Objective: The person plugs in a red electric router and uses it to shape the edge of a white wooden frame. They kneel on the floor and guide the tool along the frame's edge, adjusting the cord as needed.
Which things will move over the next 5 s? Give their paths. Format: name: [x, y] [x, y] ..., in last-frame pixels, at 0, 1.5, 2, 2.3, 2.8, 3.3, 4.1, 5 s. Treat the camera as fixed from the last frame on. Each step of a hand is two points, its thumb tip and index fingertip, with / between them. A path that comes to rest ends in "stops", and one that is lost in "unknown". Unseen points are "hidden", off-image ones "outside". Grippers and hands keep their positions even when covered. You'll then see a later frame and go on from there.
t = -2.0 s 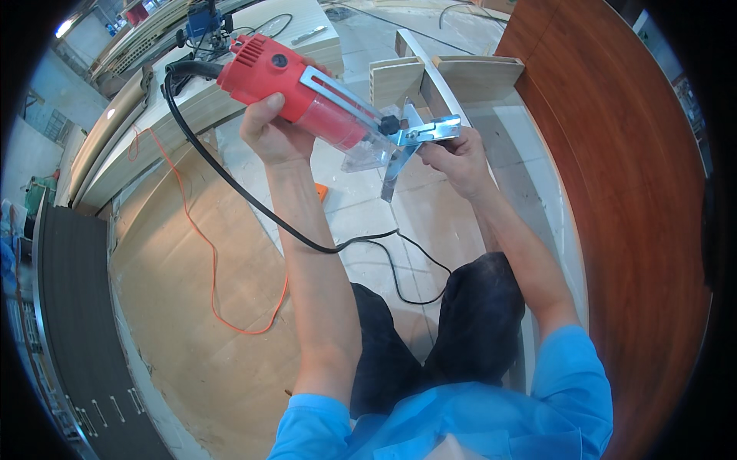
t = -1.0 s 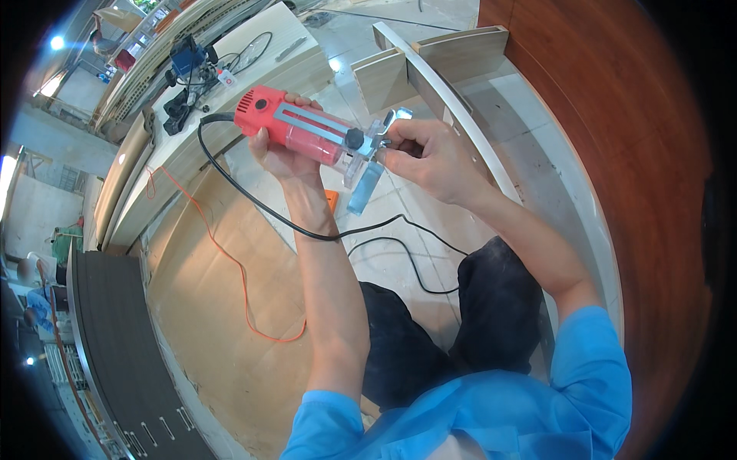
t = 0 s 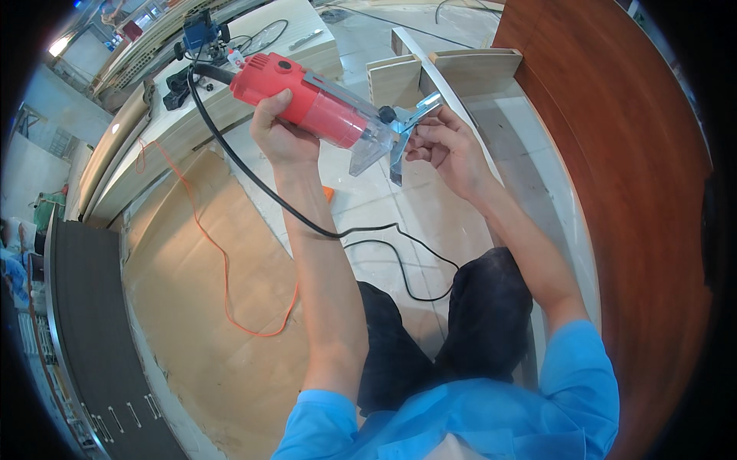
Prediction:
red electric router: [306, 102] [302, 103] [304, 103] [305, 103] [306, 103] [325, 98] [515, 137] [509, 133]
metal router edge guide: [408, 129] [404, 128] [403, 127] [410, 126] [414, 125] [426, 123] [522, 164] [508, 161]
left hand: [283, 95]/[281, 66] [281, 95]/[274, 63] [283, 93]/[276, 63] [284, 91]/[276, 63] [286, 91]/[278, 63] [317, 78]/[297, 48] [535, 139]/[504, 103] [528, 142]/[499, 105]
right hand: [420, 127]/[420, 120] [416, 127]/[410, 128] [432, 117]/[424, 97] [431, 116]/[422, 101] [440, 112]/[429, 96] [453, 110]/[438, 98] [541, 164]/[530, 154] [519, 158]/[508, 150]

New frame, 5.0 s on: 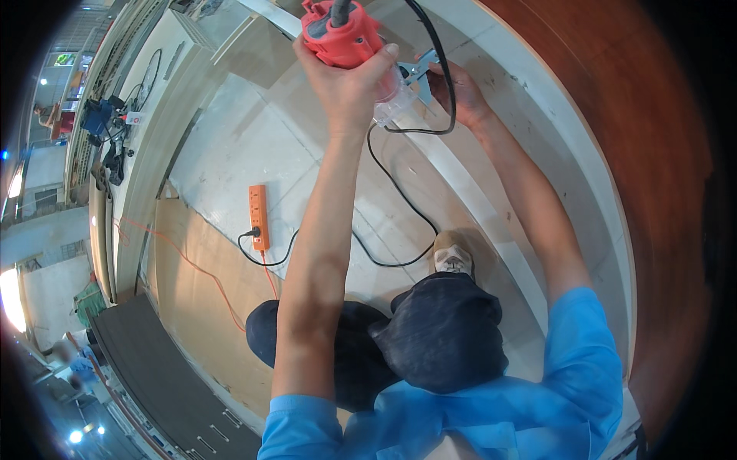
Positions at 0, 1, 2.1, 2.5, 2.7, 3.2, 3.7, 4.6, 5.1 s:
red electric router: [359, 53] [361, 58] [359, 58] [355, 61] [359, 61] [354, 66] [322, 62] [329, 58] [339, 60]
metal router edge guide: [421, 71] [416, 77] [415, 78] [414, 78] [414, 77] [410, 71] [381, 74] [386, 64] [387, 67]
left hand: [395, 49]/[328, 23] [392, 51]/[324, 24] [395, 59]/[330, 22] [383, 55]/[316, 26] [393, 58]/[328, 24] [360, 43]/[309, 22] [312, 34]/[313, 23] [320, 29]/[315, 15] [338, 29]/[324, 17]
right hand: [433, 62]/[417, 57] [412, 78]/[403, 82] [416, 83]/[399, 83] [417, 85]/[398, 80] [413, 84]/[395, 79] [408, 79]/[396, 76] [387, 68]/[385, 68] stops

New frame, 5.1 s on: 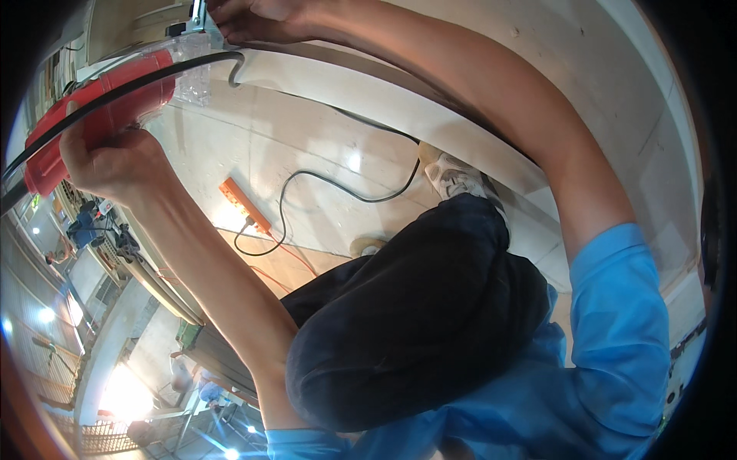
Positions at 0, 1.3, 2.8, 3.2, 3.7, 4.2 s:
red electric router: [113, 106] [103, 109] [103, 108] [102, 108] [101, 108] [95, 118]
metal router edge guide: [200, 18] outside outside outside [227, 5] [225, 10]
left hand: [70, 115]/[66, 108] [99, 89]/[65, 108] [101, 88]/[63, 117] [103, 86]/[64, 115] [102, 84]/[64, 115] [93, 84]/[47, 123]
right hand: [208, 19]/[201, 13] [235, 19]/[226, 10] [236, 7]/[223, 15] [232, 9]/[221, 20] [232, 7]/[219, 23] [229, 16]/[217, 29]

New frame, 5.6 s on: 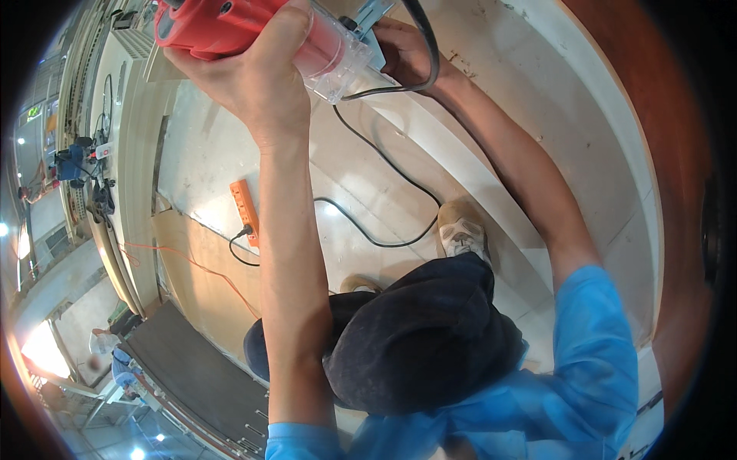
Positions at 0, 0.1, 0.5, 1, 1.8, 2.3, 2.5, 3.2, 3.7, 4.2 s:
red electric router: [265, 32] [266, 28] [260, 35] [269, 33] [262, 35] [261, 38] [256, 42] [259, 35] [256, 47] [257, 34]
metal router edge guide: [370, 25] [369, 23] [365, 24] [369, 23] [372, 25] [370, 24] [368, 31] [372, 22] [380, 14] [356, 13]
left hand: [297, 0]/outside [293, 2]/outside [282, 6]/[202, 5] [299, 12]/outside [307, 16]/outside [302, 17]/[208, 4] [295, 21]/[208, 9] [302, 16]/outside [309, 32]/[220, 15] [305, 9]/[193, 3]
right hand: [368, 33]/[351, 36] [371, 33]/[354, 25] [368, 43]/[360, 31] [360, 29]/[343, 36] [360, 30]/[357, 41] [360, 22]/[369, 37] [361, 20]/[377, 37] [364, 22]/[363, 40] [359, 18]/[367, 42] [392, 28]/[389, 47]

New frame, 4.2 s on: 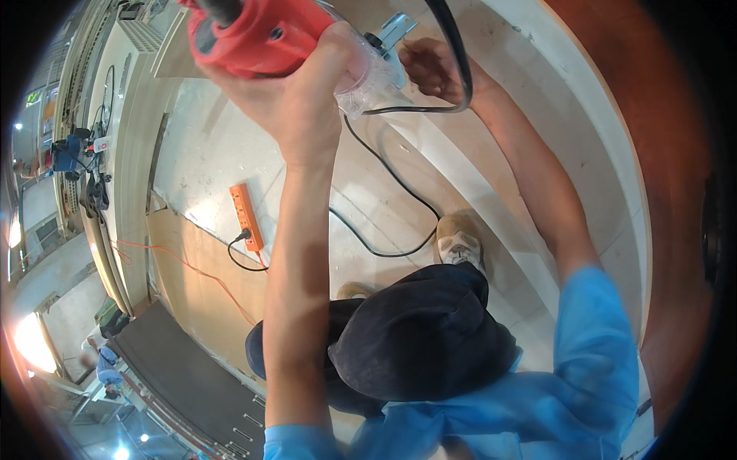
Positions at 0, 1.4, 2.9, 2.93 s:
red electric router: [294, 44] [377, 50] outside outside
metal router edge guide: [394, 37] hidden [434, 65] [435, 65]
left hand: [345, 25]/[230, 1] outside [322, 254]/[319, 257] [321, 254]/[319, 258]
right hand: [407, 45]/[403, 64] [346, 10]/outside outside outside

